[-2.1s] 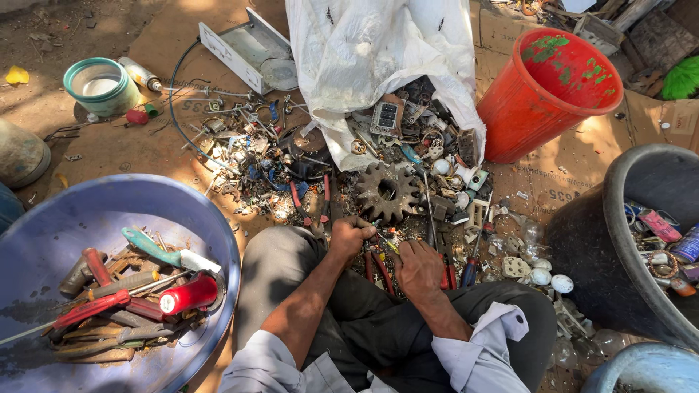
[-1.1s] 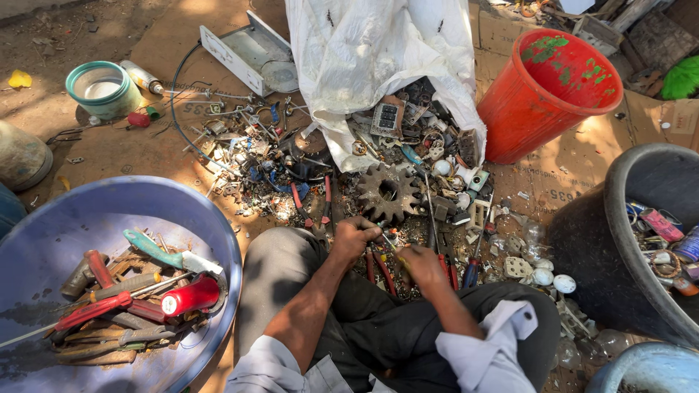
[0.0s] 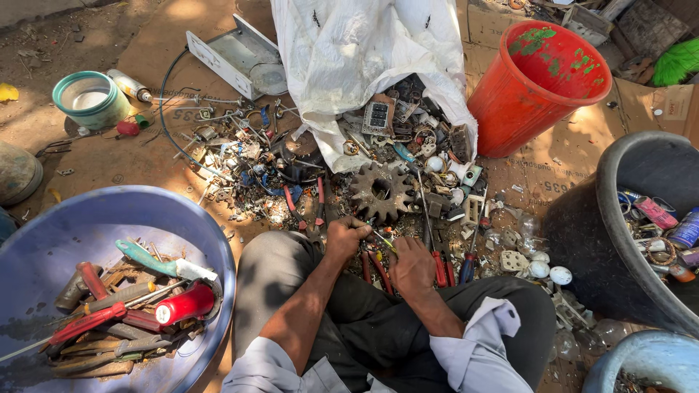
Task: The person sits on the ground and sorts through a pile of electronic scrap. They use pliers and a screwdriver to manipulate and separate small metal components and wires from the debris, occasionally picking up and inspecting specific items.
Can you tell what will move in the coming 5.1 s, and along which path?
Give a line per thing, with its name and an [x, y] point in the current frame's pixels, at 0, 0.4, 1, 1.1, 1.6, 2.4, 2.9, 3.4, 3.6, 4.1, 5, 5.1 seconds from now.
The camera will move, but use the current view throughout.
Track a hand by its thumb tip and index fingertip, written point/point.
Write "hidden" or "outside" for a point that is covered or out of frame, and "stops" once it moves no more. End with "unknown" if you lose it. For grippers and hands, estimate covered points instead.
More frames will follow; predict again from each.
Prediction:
small yellow-handled screwdriver: [388, 243] [389, 247] [389, 251] [391, 254] [393, 247] [395, 249] [397, 250] [405, 239] [403, 239] [414, 235] stops
small dark electrical component: [368, 226] [370, 228] [371, 230] [371, 227] [368, 228] [369, 228] [369, 229] [383, 235] stops
left hand: [369, 227]/[368, 228] [371, 229]/[370, 230] [371, 230]/[371, 231] [371, 231]/[371, 231] [370, 229]/[369, 229] [371, 231]/[370, 231] [369, 229]/[368, 231] [373, 235]/[374, 235] [379, 238]/[381, 237] [387, 248]/[388, 233] [383, 240]/[383, 237] [383, 239]/[382, 238]
right hand: [390, 253]/[399, 246] [391, 250]/[395, 255] [393, 250]/[389, 261] [395, 250]/[390, 263] [390, 253]/[402, 246] [393, 251]/[403, 251] [397, 253]/[406, 243] [390, 240]/[392, 230] [387, 245]/[389, 237] [397, 236]/[400, 234] [399, 234]/[397, 237] [395, 236]/[395, 236]

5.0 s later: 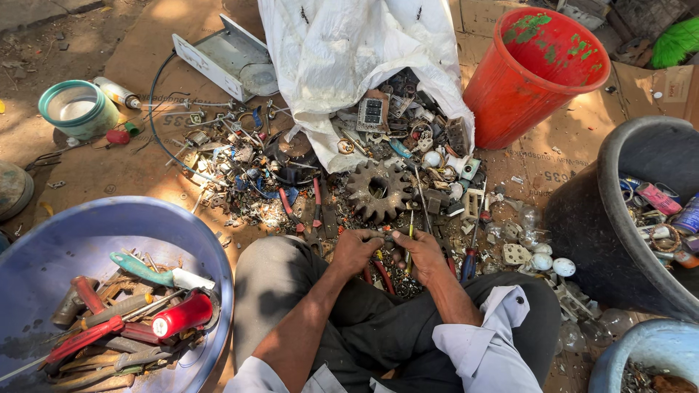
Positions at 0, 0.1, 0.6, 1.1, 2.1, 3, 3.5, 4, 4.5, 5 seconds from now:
small yellow-handled screwdriver: [411, 234] [408, 232] [401, 235] [406, 234] [398, 236] [397, 238] [395, 240] [408, 236] stops
right hand: [396, 234]/[395, 236] [393, 237]/[393, 236] [390, 240]/[388, 238] [392, 236]/[391, 243] [386, 240]/[388, 246] [387, 243]/[393, 250] [387, 245]/[393, 254] [395, 237]/[394, 242] [397, 234]/[394, 238] [391, 237]/[391, 239]

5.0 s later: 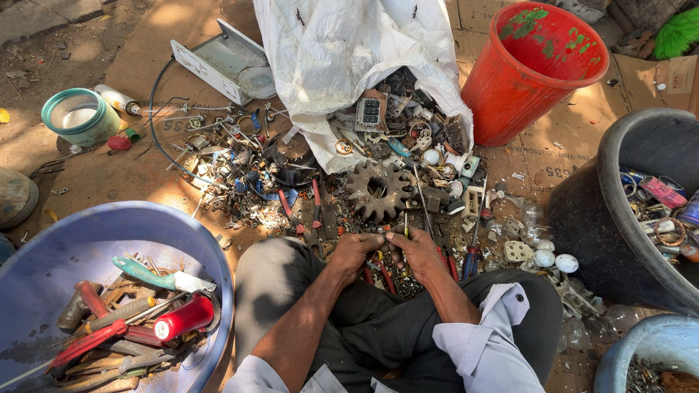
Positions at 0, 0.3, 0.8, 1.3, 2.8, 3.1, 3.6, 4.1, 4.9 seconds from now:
small yellow-handled screwdriver: [406, 233] [401, 234] [404, 238] [392, 240] [391, 236] [387, 235] [393, 233] [391, 234] [397, 235]

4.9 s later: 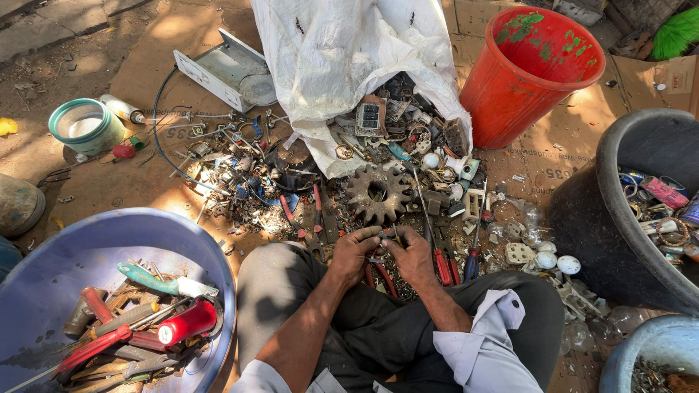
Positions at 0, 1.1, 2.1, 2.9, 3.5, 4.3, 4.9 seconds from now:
small yellow-handled screwdriver: [398, 237] hidden hidden [474, 245] [414, 230] [430, 224] [436, 224]
small dark electrical component: [381, 236] [384, 239] hidden hidden hidden hidden [405, 228]
left hand: [376, 238]/[380, 231] [379, 237]/[380, 247] [373, 237]/[376, 234] [391, 245]/[393, 245] [396, 253]/[399, 245] [397, 235]/[398, 232] [401, 229]/[402, 218]
right hand: [384, 243]/[388, 236] [388, 243]/[390, 238] [655, 301]/[643, 304] [449, 220]/[450, 226] [391, 240]/[401, 236] [415, 227]/[413, 238] [414, 229]/[413, 225]

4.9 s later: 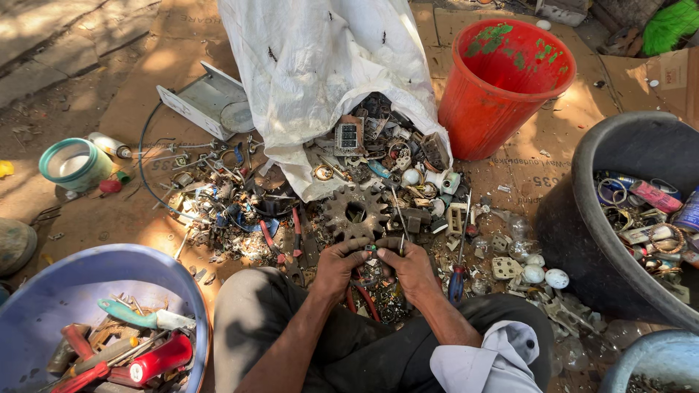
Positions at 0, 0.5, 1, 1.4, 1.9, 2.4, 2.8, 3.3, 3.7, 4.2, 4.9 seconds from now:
small yellow-handled screwdriver: [402, 246] [393, 246] [382, 255] [386, 254] [381, 258] [379, 259] [378, 258] [382, 254] [390, 249] [391, 249] [384, 258]
small dark electrical component: [371, 251] [365, 251] [359, 252] [360, 254] [366, 254] [366, 258] [358, 260] [363, 257] [369, 252] [363, 249] [362, 252]
left hand: [367, 253]/[369, 241] [286, 224]/[284, 220] [346, 246]/[353, 238] [347, 246]/[355, 252] [363, 260]/[361, 244] [361, 257]/[366, 248] [344, 245]/[357, 245] [364, 262]/[357, 240] [352, 255]/[337, 228] [347, 250]/[356, 240] [360, 256]/[365, 248]
right hand: [379, 252]/[379, 247] [373, 251]/[372, 246] [362, 266]/[364, 264] [366, 265]/[368, 259] [368, 267]/[371, 257] [363, 268]/[369, 259] [369, 271]/[361, 254] [371, 259]/[368, 260] [378, 252]/[374, 255] [379, 251]/[376, 251] [366, 262]/[370, 257]

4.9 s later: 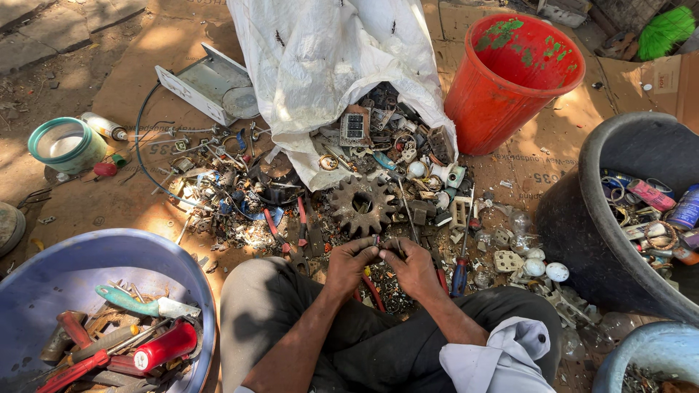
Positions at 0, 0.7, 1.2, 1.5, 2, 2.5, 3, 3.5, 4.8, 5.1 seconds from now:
small yellow-handled screwdriver: [402, 251] [399, 253] [409, 265] hidden hidden hidden [390, 297] hidden hidden hidden
small dark electrical component: [378, 245] [381, 246] [372, 238] [356, 223] [328, 218] [254, 214] [308, 217] [328, 210] [340, 223] [342, 219]
red-handled pliers: [368, 288] [368, 288] [368, 288] [368, 288] [356, 272] [352, 253] [357, 238] [354, 241] [393, 247] [400, 248]
left hand: [375, 249]/[380, 241] [375, 247]/[383, 246] [372, 246]/[377, 237] [354, 231]/[355, 221] [336, 223]/[329, 212] [265, 212]/[255, 207] [308, 213]/[313, 205] [325, 218]/[326, 205] [340, 230]/[344, 218] [342, 225]/[345, 216]
right hand: [382, 254]/[386, 249] [388, 253]/[385, 259] [391, 260]/[391, 251] [394, 284]/[385, 268] [370, 293]/[372, 285] [366, 268]/[380, 267] [380, 251]/[387, 252] [363, 281]/[358, 252] [375, 282]/[362, 268] [361, 272]/[365, 274]

